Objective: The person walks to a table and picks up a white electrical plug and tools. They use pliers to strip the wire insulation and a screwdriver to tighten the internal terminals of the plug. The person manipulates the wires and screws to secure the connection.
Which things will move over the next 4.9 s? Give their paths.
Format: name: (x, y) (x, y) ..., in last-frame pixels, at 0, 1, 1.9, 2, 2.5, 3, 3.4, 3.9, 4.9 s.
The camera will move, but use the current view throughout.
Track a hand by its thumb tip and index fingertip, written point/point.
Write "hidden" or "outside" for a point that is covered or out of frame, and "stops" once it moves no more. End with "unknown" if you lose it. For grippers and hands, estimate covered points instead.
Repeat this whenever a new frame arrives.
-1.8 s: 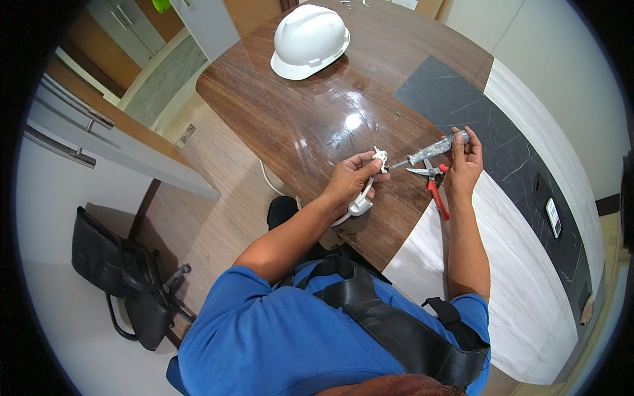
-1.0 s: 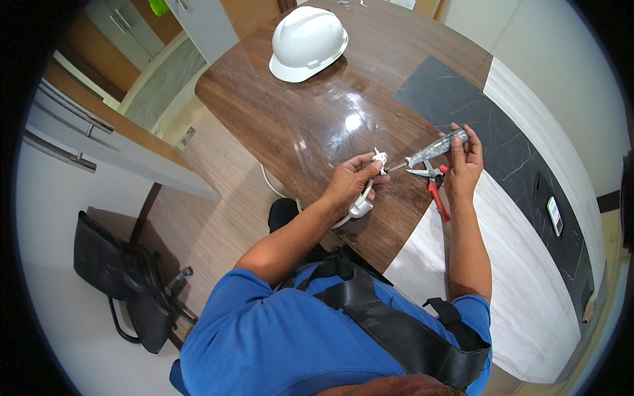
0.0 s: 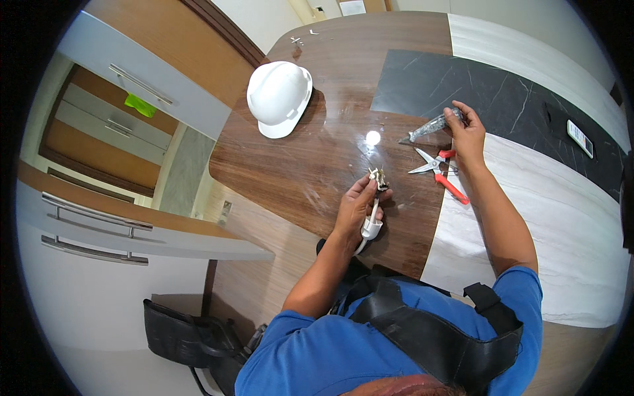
clear-handled screwdriver: (430, 127) (417, 135) stops
white plug insert with metal pins: (378, 178) (378, 177) (380, 178) (380, 178) (380, 178) (380, 179) (381, 178) (385, 179) (358, 172)
small dark cord clamp with screws: (383, 187) (385, 188) (385, 189) (385, 188) (386, 189) (400, 176) hidden hidden hidden
left hand: (372, 182)/(378, 175) (376, 182)/(381, 176) (377, 181)/(381, 176) (377, 181)/(382, 176) (377, 181)/(382, 176) (375, 182)/(380, 176) (374, 182)/(381, 175) (377, 184)/(385, 175) (350, 180)/(361, 175)
right hand: (446, 111)/(451, 104) (393, 188)/(387, 182) (393, 186)/(390, 185) (393, 187)/(390, 186) (393, 187)/(388, 184) (407, 175)/(402, 172) (414, 170)/(410, 167) (400, 168)/(395, 164) (377, 196)/(381, 193)

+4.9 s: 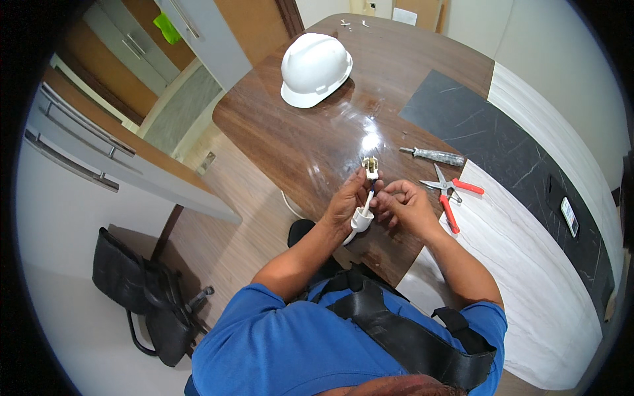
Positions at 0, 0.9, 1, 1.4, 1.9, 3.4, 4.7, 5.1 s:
clear-handled screwdriver: (435, 155) (437, 138) (437, 148) (433, 158) (431, 160) (427, 161) stops
white plug insert with metal pins: (371, 167) (374, 179) (373, 180) (379, 185) (382, 186) (383, 189) stops
white cable with plug cover: (362, 220) (358, 227) (357, 227) (359, 230) stops
left hand: (361, 172)/(372, 171) (360, 178)/(374, 178) (359, 178)/(373, 179) (365, 181)/(379, 183) (370, 181)/(382, 186) (372, 183)/(382, 187) (373, 188)/(385, 193) (373, 188)/(385, 194)
right hand: (381, 196)/(384, 195) (459, 142)/(465, 130) (465, 140)/(470, 124) (457, 145)/(461, 126) (454, 146)/(459, 128) (450, 145)/(451, 131) stops

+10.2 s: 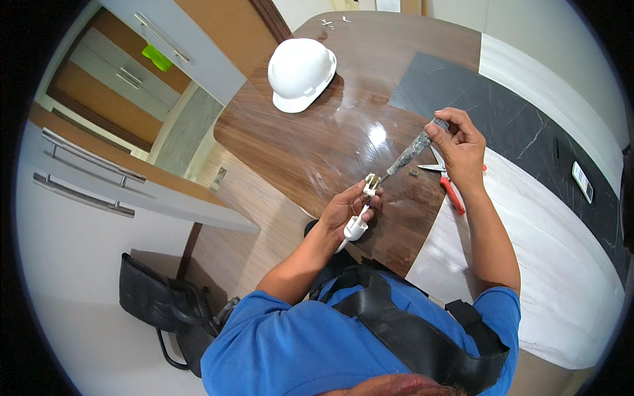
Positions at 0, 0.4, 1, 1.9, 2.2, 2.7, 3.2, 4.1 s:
clear-handled screwdriver: (411, 151) (377, 131) (358, 123) (365, 119) (362, 125) (363, 123) (370, 113) (419, 145)
white plug insert with metal pins: (371, 184) (348, 175) (336, 174) (335, 171) (340, 175) (341, 174) (341, 167) (330, 163)
white cable with plug cover: (355, 229) (337, 227) (330, 224) (331, 221) (335, 223) (336, 222) (338, 216) (330, 215)
left hand: (359, 180)/(373, 180) (332, 177)/(347, 171) (321, 176)/(335, 169) (320, 175)/(332, 165) (325, 176)/(338, 169) (326, 175)/(340, 169) (327, 168)/(341, 164) (316, 167)/(329, 160)
right hand: (429, 129)/(434, 110) (392, 100)/(394, 77) (375, 88)/(371, 77) (378, 83)/(374, 77) (375, 88)/(373, 78) (377, 85)/(374, 76) (385, 77)/(387, 68) (424, 114)/(435, 114)

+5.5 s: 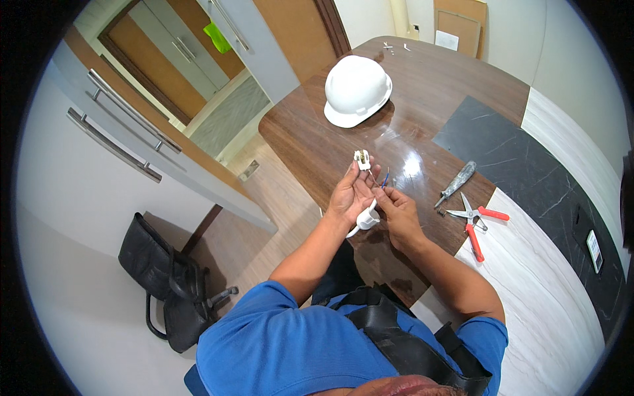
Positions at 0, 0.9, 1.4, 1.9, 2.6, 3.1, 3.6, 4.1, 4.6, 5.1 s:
white plug insert with metal pins: (363, 160) (371, 166) (372, 168) (373, 170) (375, 173) (372, 170) (372, 173) (370, 172) (370, 174) (367, 180)
white cable with plug cover: (368, 218) (370, 217) (370, 217) (372, 219) (383, 223) (386, 218) (380, 221) (362, 231) (366, 235) (371, 243)
left hand: (351, 163)/(364, 157) (361, 171)/(374, 163) (363, 172)/(376, 164) (363, 174)/(372, 162) (370, 180)/(372, 166) (369, 177)/(369, 163) (370, 179)/(369, 165) (367, 179)/(366, 165) (368, 180)/(372, 170) (367, 187)/(368, 175)
right hand: (378, 190)/(370, 191) (378, 188)/(373, 193) (379, 187)/(373, 192) (378, 188)/(372, 192) (382, 185)/(381, 195) (384, 177)/(378, 191) (389, 176)/(376, 193) (382, 184)/(384, 176) (383, 184)/(384, 177) (381, 191)/(379, 185)

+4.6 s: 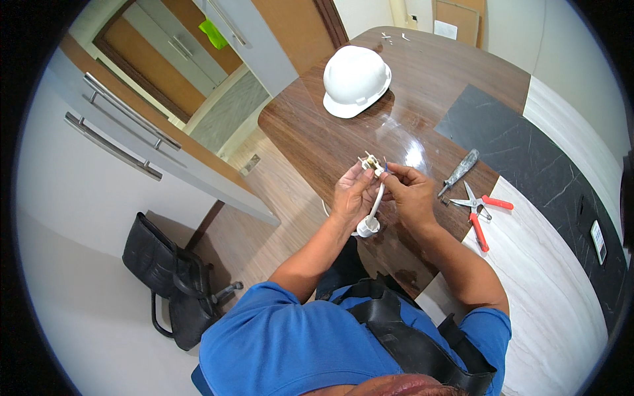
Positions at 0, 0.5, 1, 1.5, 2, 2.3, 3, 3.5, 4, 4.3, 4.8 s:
white cable with plug cover: (369, 226) (374, 234) (371, 234) (374, 235) (373, 235) (369, 239) (366, 242) (358, 233) (366, 241) (363, 241) (368, 245)
right hand: (385, 174)/(386, 166) (383, 181)/(381, 175) (383, 183)/(379, 175) (386, 183)/(381, 176) (382, 179)/(378, 175) (380, 180)/(377, 176) (381, 177)/(380, 174) (372, 184)/(369, 182) (378, 177)/(373, 178) stops

